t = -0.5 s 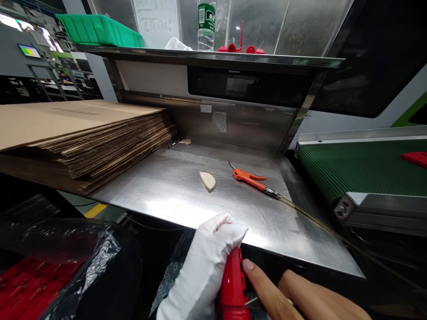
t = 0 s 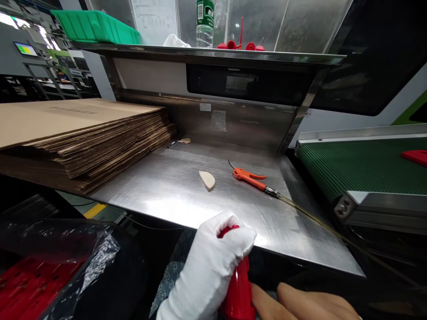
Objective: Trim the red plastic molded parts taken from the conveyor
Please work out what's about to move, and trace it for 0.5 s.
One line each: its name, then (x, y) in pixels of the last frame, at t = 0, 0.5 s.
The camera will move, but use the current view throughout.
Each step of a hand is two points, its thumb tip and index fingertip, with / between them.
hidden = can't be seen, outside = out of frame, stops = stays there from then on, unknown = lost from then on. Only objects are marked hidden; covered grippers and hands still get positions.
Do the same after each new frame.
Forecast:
red plastic molded housing: (238, 284) (225, 235)
left hand: (251, 233)/(235, 244) (235, 217)/(221, 230)

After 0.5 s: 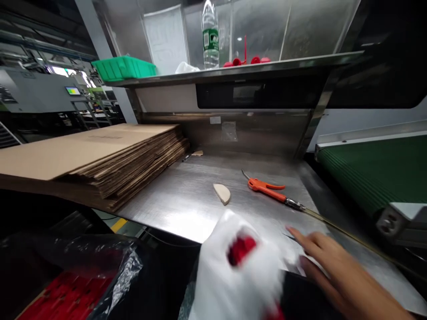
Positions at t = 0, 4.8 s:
red plastic molded housing: (248, 262) (207, 267)
left hand: (257, 241)/(243, 256) (181, 234)/(222, 227)
right hand: (296, 259)/(281, 234) (251, 207)/(253, 195)

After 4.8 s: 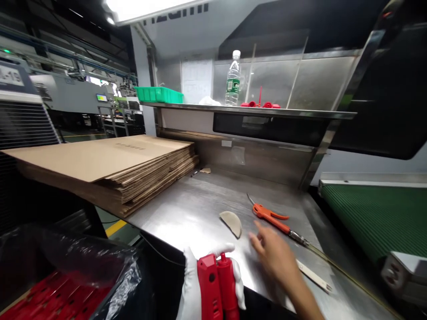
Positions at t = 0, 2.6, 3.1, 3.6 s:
red plastic molded housing: (218, 286) (173, 261) (183, 272) (164, 288)
left hand: (195, 249)/(233, 248) (164, 232)/(180, 227) (174, 236)/(199, 233) (163, 249)/(175, 254)

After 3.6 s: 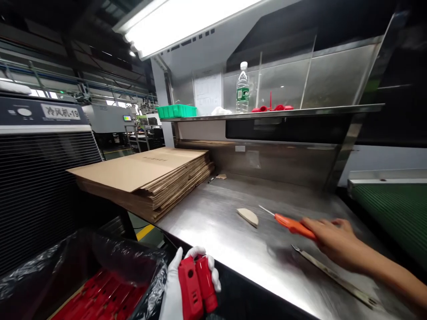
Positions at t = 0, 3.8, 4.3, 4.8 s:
orange air blow gun: (294, 226) (276, 207) stops
red molded housing pair on sprue: hidden outside outside (356, 294)
right hand: (313, 234)/(303, 229) outside outside unknown

